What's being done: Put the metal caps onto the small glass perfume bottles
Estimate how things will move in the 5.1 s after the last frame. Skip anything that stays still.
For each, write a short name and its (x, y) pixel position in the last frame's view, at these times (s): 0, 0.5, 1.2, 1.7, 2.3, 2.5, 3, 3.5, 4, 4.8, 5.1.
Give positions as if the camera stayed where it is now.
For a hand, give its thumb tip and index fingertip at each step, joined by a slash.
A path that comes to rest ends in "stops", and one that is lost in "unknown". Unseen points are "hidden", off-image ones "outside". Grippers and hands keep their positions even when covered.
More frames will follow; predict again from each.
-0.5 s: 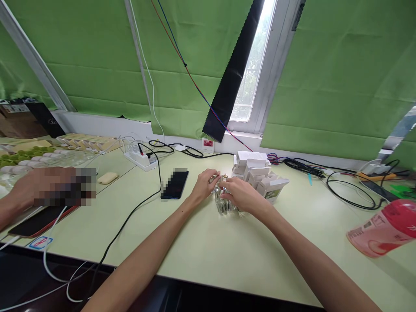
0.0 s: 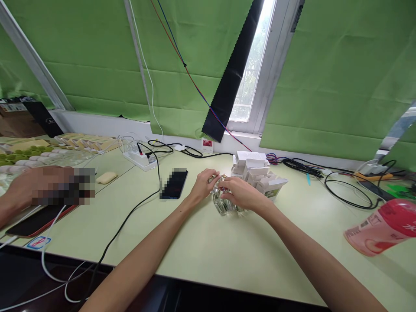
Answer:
right hand: (222, 196)/(220, 194) (218, 196)/(218, 194) (220, 177)/(217, 181) (220, 178)/(217, 181) (221, 179)/(219, 179) (219, 179)/(219, 178) (218, 179)/(218, 177) (224, 181)/(217, 177) (221, 180)/(217, 175) (224, 181)/(219, 176) (224, 181)/(218, 177)

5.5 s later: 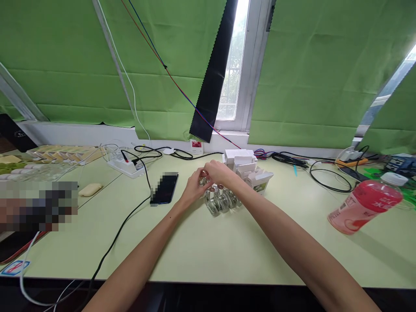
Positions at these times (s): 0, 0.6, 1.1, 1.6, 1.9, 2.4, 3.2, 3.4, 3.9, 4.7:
right hand: (213, 182)/(209, 179) (212, 180)/(209, 178) (215, 183)/(209, 178) (213, 181)/(208, 178) (210, 179)/(209, 180) (211, 179)/(211, 180) (212, 178)/(211, 181) (212, 178)/(211, 181) (212, 178)/(212, 179) (209, 199)/(211, 193)

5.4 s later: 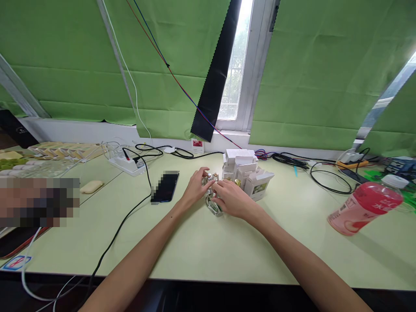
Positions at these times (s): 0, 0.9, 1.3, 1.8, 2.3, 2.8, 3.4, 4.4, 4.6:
bunch of round clear glass perfume bottles: (217, 203) (218, 202) (218, 202) (224, 205) (229, 208) (235, 209) (238, 209) (242, 205) (242, 205)
left hand: (213, 180)/(210, 170) (214, 179)/(211, 171) (215, 179)/(211, 171) (215, 181)/(212, 171) (216, 183)/(213, 172) (216, 183)/(214, 173) (217, 183)/(213, 173) (215, 191)/(210, 174) (214, 190)/(210, 174)
right hand: (214, 198)/(214, 196) (210, 201)/(214, 191) (217, 201)/(218, 197) (220, 205)/(221, 197) (228, 208)/(227, 203) (238, 210)/(236, 209) (241, 211)/(236, 210) (211, 208)/(208, 210) (212, 204)/(206, 198)

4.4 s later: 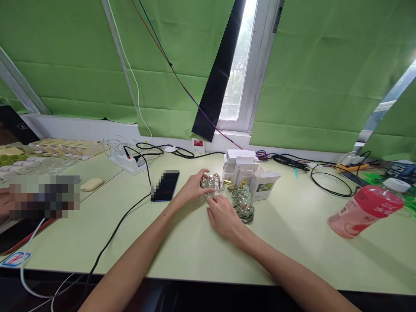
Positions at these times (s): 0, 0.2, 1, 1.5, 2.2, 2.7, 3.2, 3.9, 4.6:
bunch of small glass bottles with silver tops: (211, 184) (211, 184) (211, 186) (211, 193) (209, 188) stops
small silver metal cap: hidden hidden hidden hidden hidden (233, 165) (212, 162) (207, 162) (207, 165)
left hand: (215, 191)/(211, 174) (214, 189)/(210, 173) (213, 175)/(210, 171) (224, 185)/(227, 181) (225, 187)/(229, 184) (235, 169)/(231, 169) (214, 165)/(209, 165) (206, 161)/(210, 163) (210, 167)/(209, 168)
right hand: (211, 208)/(208, 210) (213, 204)/(207, 198) (207, 209)/(201, 205) (207, 211)/(202, 208) (207, 212)/(199, 206) (206, 211)/(201, 211) stops

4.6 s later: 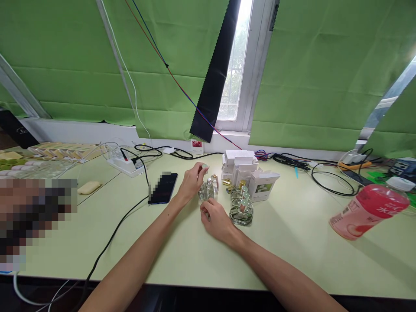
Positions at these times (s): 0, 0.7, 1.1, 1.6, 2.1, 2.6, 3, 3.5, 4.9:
small silver metal cap: (205, 166) (211, 174) (211, 176) hidden hidden hidden hidden hidden hidden
left hand: (207, 168)/(207, 169) (212, 174)/(211, 176) (214, 177)/(212, 178) (211, 178)/(212, 179) (212, 182)/(212, 179) (213, 182)/(211, 180) (215, 182)/(210, 181) (215, 181)/(214, 179) (213, 183)/(215, 180)
right hand: (204, 214)/(201, 214) (204, 213)/(200, 214) (204, 214)/(200, 214) (204, 213)/(200, 212) (213, 212)/(201, 200) (216, 214)/(205, 197) stops

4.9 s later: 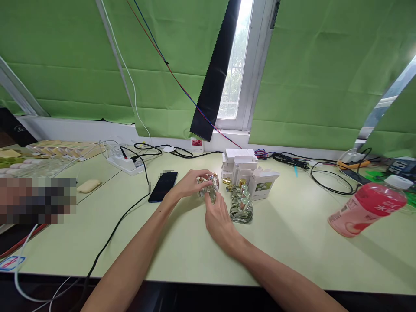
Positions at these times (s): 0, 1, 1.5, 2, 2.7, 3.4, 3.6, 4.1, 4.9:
left hand: (213, 182)/(215, 179) (213, 181)/(213, 180) (215, 182)/(213, 179) (213, 181)/(211, 182) (215, 181)/(209, 181) (212, 173)/(209, 175) (211, 171)/(208, 172) (212, 172)/(207, 173) (208, 167)/(206, 168)
right hand: (217, 213)/(206, 193) (216, 213)/(206, 193) (215, 212)/(207, 193) (216, 212)/(206, 193) (215, 211)/(205, 194) (218, 215)/(205, 200) (217, 214)/(206, 202) (215, 213)/(206, 206) (215, 212)/(206, 206)

